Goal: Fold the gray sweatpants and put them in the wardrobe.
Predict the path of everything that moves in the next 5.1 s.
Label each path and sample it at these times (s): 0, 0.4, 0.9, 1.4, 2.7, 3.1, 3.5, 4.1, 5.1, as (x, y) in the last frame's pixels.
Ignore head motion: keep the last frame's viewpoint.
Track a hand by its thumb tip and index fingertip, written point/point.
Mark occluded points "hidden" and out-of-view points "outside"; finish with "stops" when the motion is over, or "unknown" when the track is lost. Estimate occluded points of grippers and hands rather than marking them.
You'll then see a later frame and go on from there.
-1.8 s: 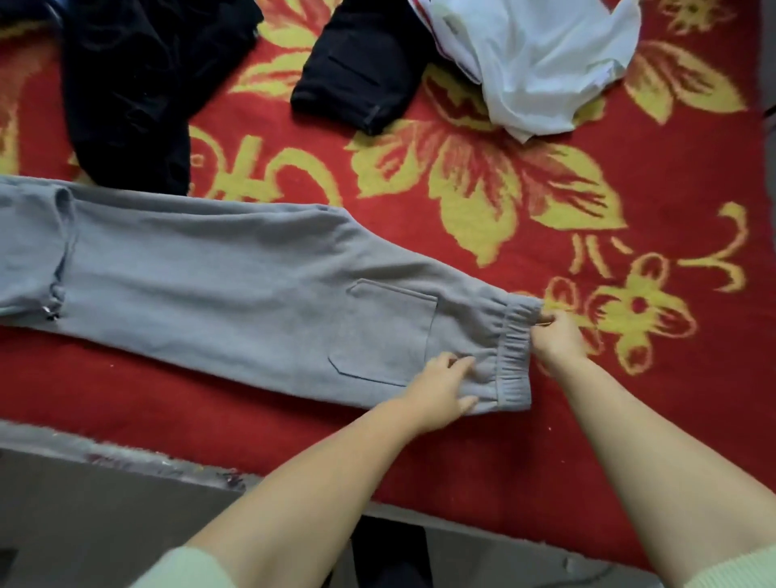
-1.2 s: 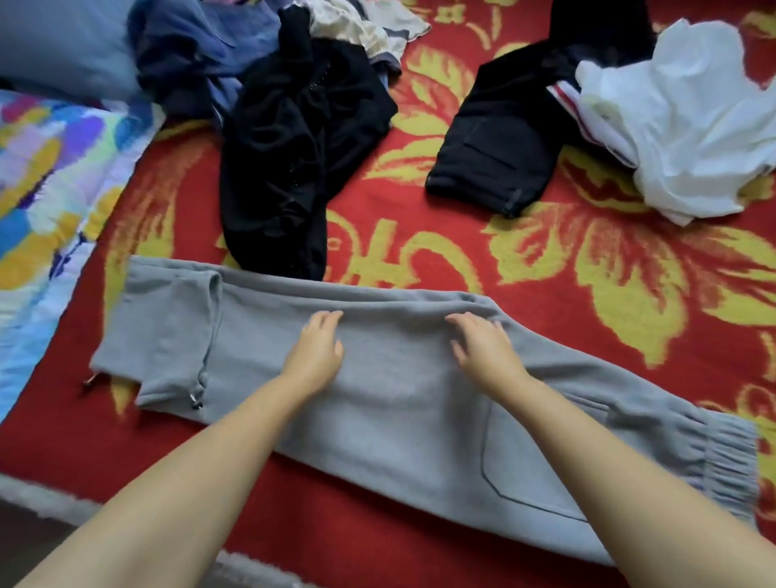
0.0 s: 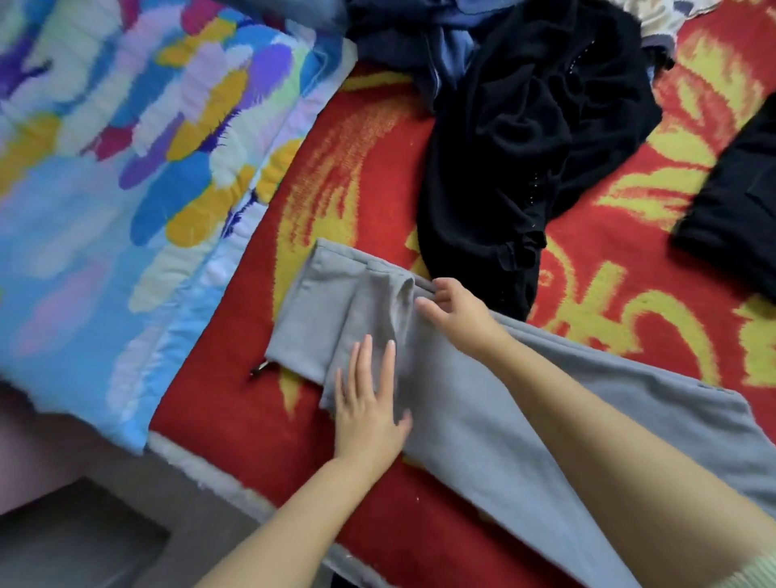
gray sweatpants: (546, 461) (463, 440) (415, 391) (358, 405) (556, 482) (636, 513) (630, 503) (602, 496) (710, 535)
left hand: (408, 423)/(385, 343) (327, 360)/(337, 351) (276, 324)/(260, 327) (241, 351)/(236, 355) (471, 334)/(456, 317) (524, 431)/(538, 419) (406, 416)/(385, 384) (405, 438)/(390, 432) outside
right hand: (415, 298)/(430, 280) (390, 255)/(391, 235) (332, 238)/(349, 229) (275, 261)/(290, 258) (381, 474)/(399, 448) (492, 548)/(501, 525) (549, 422)/(575, 419) (414, 337)/(456, 312) outside/(775, 525)

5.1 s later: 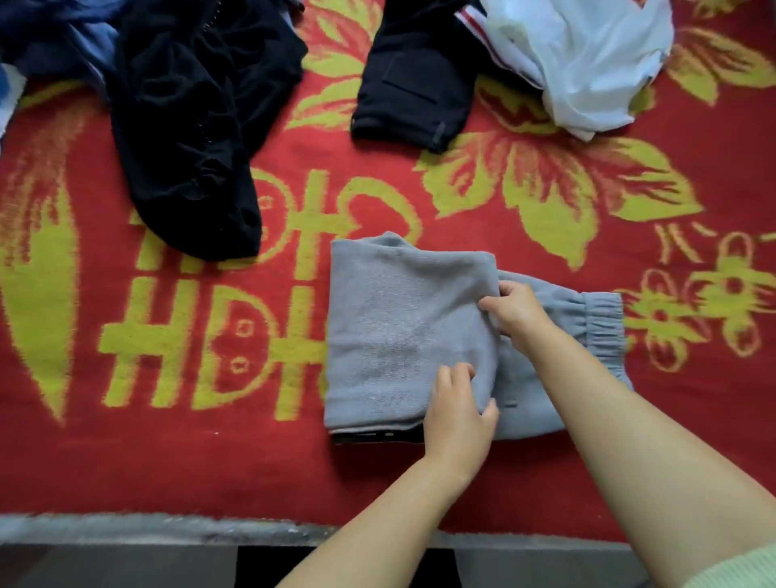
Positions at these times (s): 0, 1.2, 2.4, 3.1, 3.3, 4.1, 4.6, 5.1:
gray sweatpants: (443, 333) (499, 346) (634, 345) (618, 361) (614, 359) (612, 399) outside hidden
left hand: (490, 393)/(470, 372) (423, 280)/(428, 260) (540, 337)/(507, 303) (482, 363)/(494, 341) (497, 372)/(537, 367) (479, 368)/(523, 345) outside outside
right hand: (482, 310)/(474, 302) (352, 382)/(431, 360) (579, 368)/(603, 334) (498, 484)/(555, 401) (498, 468)/(555, 391) (582, 477)/(581, 392) outside/(218, 555) outside

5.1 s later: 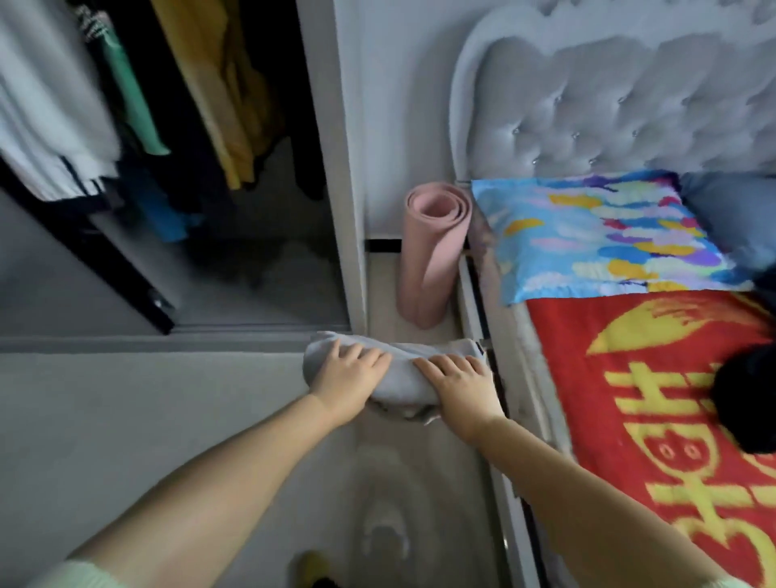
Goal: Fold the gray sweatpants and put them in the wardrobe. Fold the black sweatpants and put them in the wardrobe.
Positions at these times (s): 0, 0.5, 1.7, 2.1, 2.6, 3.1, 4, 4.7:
gray sweatpants: (400, 376) (232, 333) (317, 269) (321, 275) (301, 246) (301, 246) hidden hidden
left hand: (342, 415)/(365, 379) (210, 362)/(233, 330) (317, 294)/(322, 287) (317, 307)/(325, 296) (301, 275)/(311, 263) (278, 248)/(290, 241) (433, 321)/(445, 321) (613, 428)/(617, 424)
right hand: (435, 427)/(423, 378) (273, 362)/(261, 321) (339, 286)/(341, 280) (342, 297)/(344, 291) (325, 269)/(328, 260) (302, 245)/(305, 244) (476, 399)/(473, 402) (683, 567)/(668, 580)

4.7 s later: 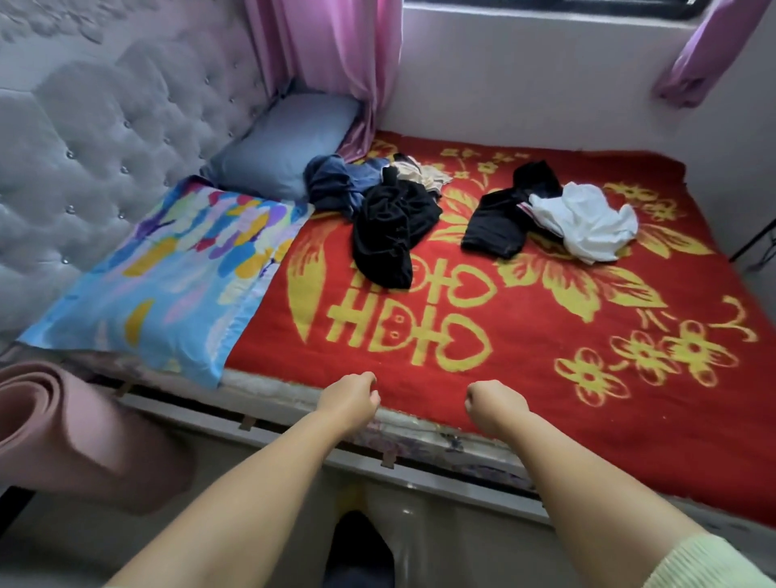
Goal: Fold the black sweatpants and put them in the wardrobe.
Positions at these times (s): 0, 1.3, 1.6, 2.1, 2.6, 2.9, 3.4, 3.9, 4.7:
black long-sleeved sweater: (392, 227) (383, 234) (392, 237) (409, 280) (448, 264) (468, 258) (484, 204) (504, 242) (478, 225)
left hand: (375, 386)/(373, 376) (368, 311)/(350, 294) (366, 312)/(352, 294) (423, 354)/(424, 334) (471, 294)/(472, 286) (450, 228)/(457, 239) (475, 144)/(481, 130) (432, 193)/(416, 191) (405, 180)/(394, 170)
right hand: (472, 396)/(477, 410) (390, 278)/(399, 271) (397, 309)/(404, 304) (434, 362)/(441, 357) (488, 301)/(487, 283) (512, 252)/(508, 251) (523, 134)/(508, 142) (578, 125)/(562, 122) (537, 121)/(536, 126)

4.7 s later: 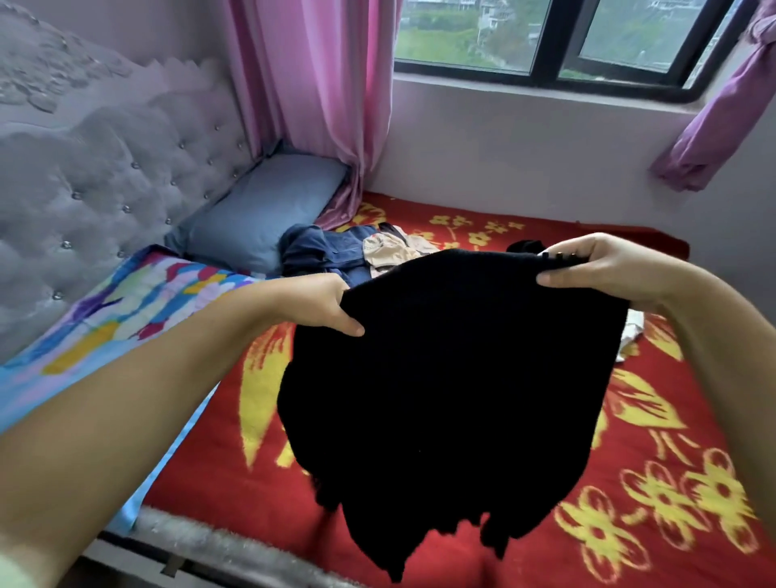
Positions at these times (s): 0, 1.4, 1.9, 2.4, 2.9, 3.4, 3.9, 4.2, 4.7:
black long-sleeved sweater: (455, 394) (397, 410) (400, 415) (399, 417) (392, 403) (382, 381) (406, 411) (405, 416) (395, 410)
left hand: (359, 330)/(340, 324) (325, 557)/(336, 519) (345, 532)/(358, 525) (311, 426)/(320, 427) (311, 338)/(299, 336) (320, 297)/(319, 293) (387, 392)/(377, 373) (372, 409)/(358, 415) (374, 449)/(361, 445)
right hand: (533, 289)/(531, 289) (454, 572)/(434, 532) (444, 524)/(432, 523) (388, 467)/(381, 471) (298, 505)/(305, 470) (315, 448)/(320, 439) (382, 476)/(392, 474) (419, 422)/(416, 422) (414, 336)/(417, 335)

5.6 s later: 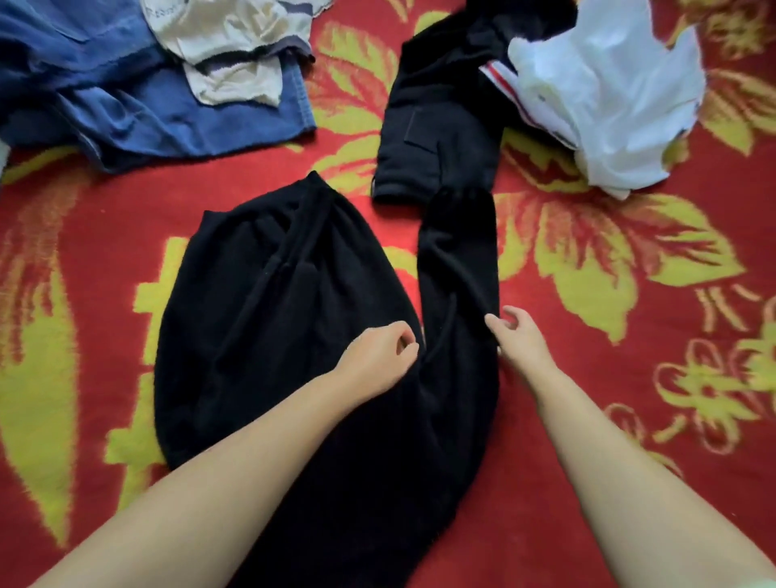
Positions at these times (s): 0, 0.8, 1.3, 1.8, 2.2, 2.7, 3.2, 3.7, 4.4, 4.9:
black long-sleeved sweater: (309, 376) (314, 394) (306, 392) (305, 388) (308, 394) (308, 472) (281, 370) (296, 336) (263, 379) (261, 382)
left hand: (416, 342)/(414, 348) (459, 462)/(462, 472) (291, 431)/(302, 434) (307, 425)/(302, 377) (222, 533)/(184, 525) outside (116, 340)/(122, 349) (258, 441)/(236, 367) (71, 473)/(97, 393) (333, 451)/(322, 477)
right hand: (485, 317)/(501, 309) (494, 189)/(481, 181) (344, 384)/(335, 339) (389, 454)/(384, 412) (420, 475)/(432, 470) (472, 580)/(469, 575) (410, 290)/(411, 291) (353, 366)/(363, 323) (366, 438)/(363, 428) (321, 322)/(348, 303)

